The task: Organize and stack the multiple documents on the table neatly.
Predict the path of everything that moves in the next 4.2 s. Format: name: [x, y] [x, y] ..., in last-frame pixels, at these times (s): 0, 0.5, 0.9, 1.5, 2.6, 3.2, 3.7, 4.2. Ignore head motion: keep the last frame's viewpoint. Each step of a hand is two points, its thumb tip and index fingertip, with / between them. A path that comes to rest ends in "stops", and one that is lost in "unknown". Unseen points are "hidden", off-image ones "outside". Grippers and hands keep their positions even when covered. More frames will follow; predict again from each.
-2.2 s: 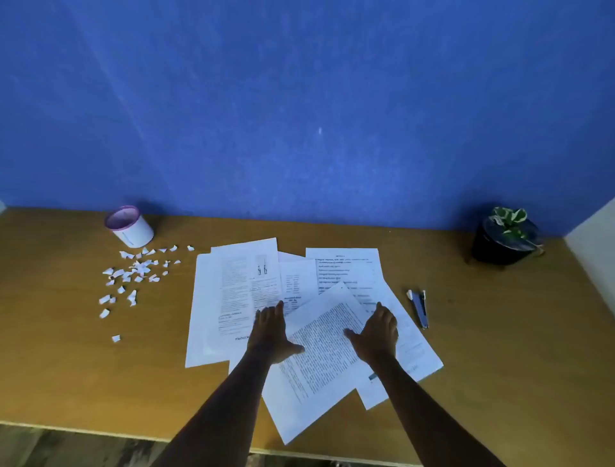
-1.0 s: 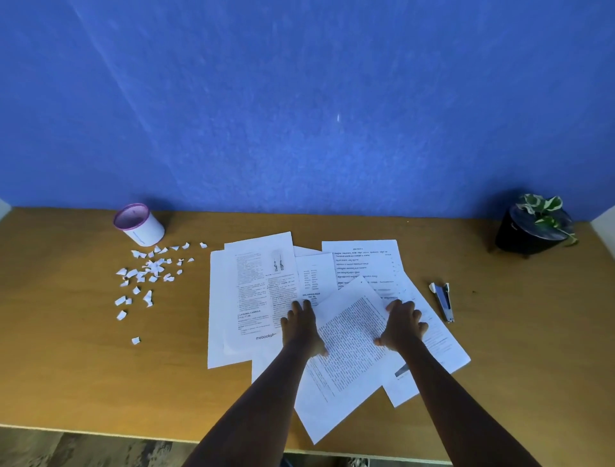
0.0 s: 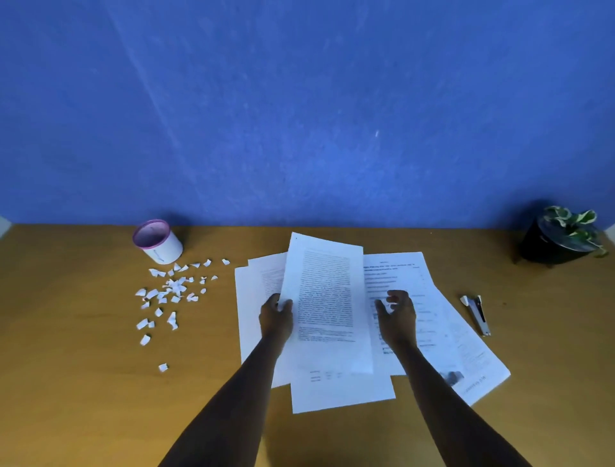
sheet with dense text: [327, 300] [291, 301] [293, 302] [291, 304] [275, 317] [265, 315] [244, 318] [219, 313]
papers with printed tables: [341, 385] [341, 385] [341, 385] [341, 385] [341, 385] [330, 339] [322, 336] [323, 338]
left hand: [289, 300]/[286, 296] [268, 310]/[250, 307] [279, 307]/[245, 300] [275, 305]/[259, 302] [264, 303]/[240, 305] [251, 307]/[241, 303] [227, 310]/[218, 304] [199, 307]/[191, 301]
right hand: [376, 303]/[387, 297] [317, 319]/[347, 299] [317, 322]/[344, 299] [308, 327]/[328, 302] [289, 326]/[316, 298] [329, 323]/[329, 274] [332, 324]/[326, 277] [333, 325]/[323, 279]

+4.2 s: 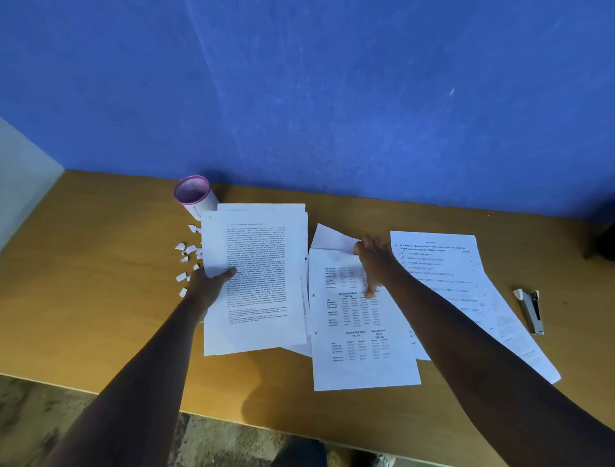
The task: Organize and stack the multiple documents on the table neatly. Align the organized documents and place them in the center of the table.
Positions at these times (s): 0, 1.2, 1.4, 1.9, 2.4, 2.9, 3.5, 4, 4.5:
sheet with dense text: [255, 276] [233, 262] [236, 271] [243, 275] [249, 277] [300, 300] hidden hidden hidden
papers with printed tables: [360, 316] [349, 307] [346, 302] [344, 305] [363, 291] [402, 289] [334, 307] [335, 282] [344, 230]
left hand: [236, 269]/[228, 262] [211, 263]/[203, 257] [215, 271]/[207, 264] [221, 276]/[213, 271] [225, 272]/[214, 271] [290, 288]/[281, 283] [308, 281]/[301, 280] [315, 280]/[311, 268] [322, 236]/[314, 224]
right hand: [368, 302]/[362, 254] [364, 249]/[366, 238] [356, 245]/[361, 232] [345, 266]/[357, 241] [372, 237]/[372, 219] [392, 219]/[389, 215] [335, 249]/[332, 235] [356, 263]/[357, 256] [367, 228]/[369, 222]

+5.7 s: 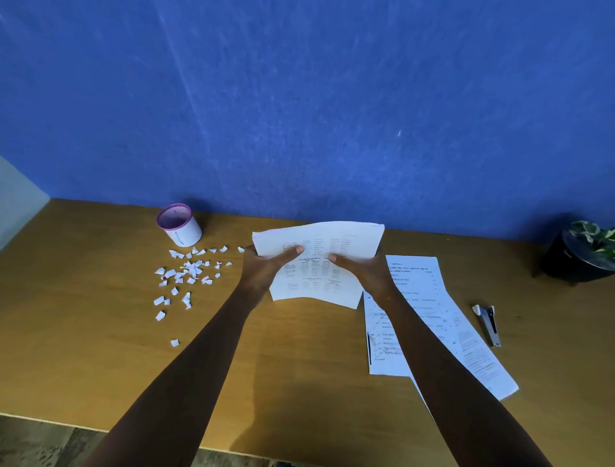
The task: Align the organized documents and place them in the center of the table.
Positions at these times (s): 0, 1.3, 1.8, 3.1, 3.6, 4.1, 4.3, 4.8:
papers with printed tables: [317, 263] [380, 303] [408, 314] [432, 354] [424, 354] [422, 357] [413, 340] [381, 271]
left hand: [303, 248]/[291, 234] [360, 296]/[357, 289] [381, 304]/[371, 297] [405, 338]/[394, 339] [400, 335]/[366, 333] [402, 337]/[391, 334] [395, 316]/[385, 315] [365, 260]/[356, 252]
right hand: [330, 257]/[341, 244] [403, 283]/[409, 286] [436, 305]/[445, 301] [446, 322]/[462, 310] [426, 343]/[450, 320] [436, 339]/[446, 331] [433, 323]/[434, 319] [403, 274]/[404, 262]

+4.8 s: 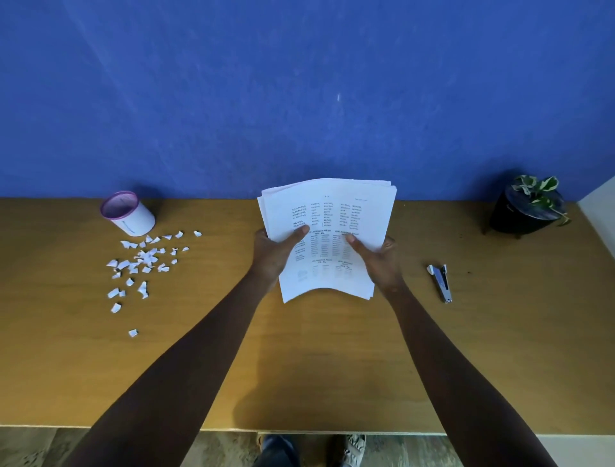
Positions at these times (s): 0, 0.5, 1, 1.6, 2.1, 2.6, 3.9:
papers with printed tables: [327, 239] [322, 254] [320, 258] [317, 255] [318, 256] [313, 264] [318, 253]
left hand: [309, 230]/[301, 223] [309, 241]/[299, 229] [306, 243]/[297, 229] [302, 248]/[292, 232] [303, 255]/[294, 239] [283, 238]/[282, 234] [274, 265]/[272, 249]
right hand: [348, 240]/[349, 229] [338, 251]/[343, 233] [336, 261]/[340, 242] [332, 263]/[338, 243] [335, 268]/[339, 252] [332, 266]/[338, 253] [356, 268]/[362, 254]

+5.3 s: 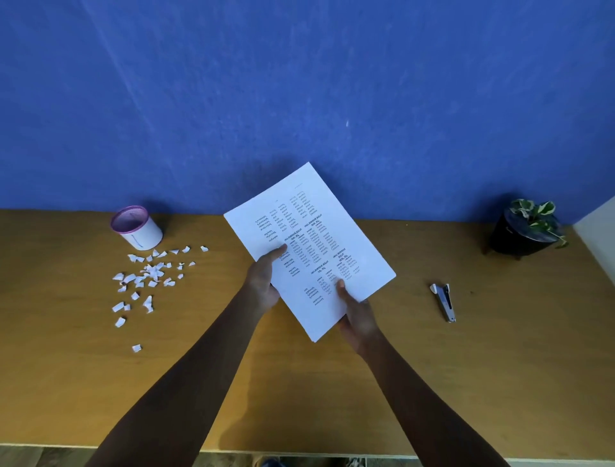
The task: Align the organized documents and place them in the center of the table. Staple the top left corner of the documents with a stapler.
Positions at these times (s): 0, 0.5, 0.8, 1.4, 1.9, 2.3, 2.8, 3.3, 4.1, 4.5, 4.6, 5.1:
papers with printed tables: [310, 248] [310, 256] [324, 267] [322, 273] [321, 274] [324, 275] [329, 305] [331, 338] [329, 346] stops
small stapler: [444, 301] [444, 301] [444, 301] [444, 301] [444, 301] [444, 301] [444, 301] [444, 301] [442, 292] [436, 291] [427, 287] [351, 278]
left hand: [292, 249]/[291, 243] [288, 255]/[287, 245] [301, 267]/[300, 257] [302, 277]/[297, 262] [304, 279]/[298, 262] [307, 275]/[301, 262] [305, 278]/[308, 280] [291, 287]/[299, 291] [288, 295]/[295, 297] [288, 295]/[295, 298] [288, 296]/[295, 299] [291, 295]/[300, 299]
right hand: [337, 282]/[337, 269] [358, 271]/[365, 249] [342, 272]/[346, 252] [338, 272]/[342, 255] [337, 282]/[343, 261] [340, 279]/[343, 262] [341, 294]/[346, 289] [340, 321]/[348, 317] [429, 302]/[449, 288] [434, 300]/[443, 290] [425, 295]/[430, 288] [350, 270]/[332, 273]

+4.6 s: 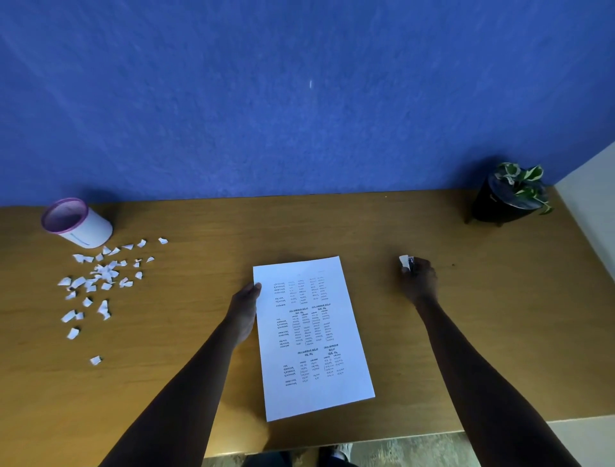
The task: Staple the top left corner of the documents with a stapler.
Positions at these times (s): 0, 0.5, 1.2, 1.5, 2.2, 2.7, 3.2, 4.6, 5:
small stapler: [408, 265] [324, 268] [286, 261] [285, 265] [264, 265] [254, 279] [259, 268] stops
right hand: [406, 272]/[411, 264] [326, 256]/[306, 261] [283, 273]/[282, 259] [288, 276]/[283, 259] [275, 281]/[277, 269] [261, 294]/[265, 274] [270, 286]/[275, 269] stops

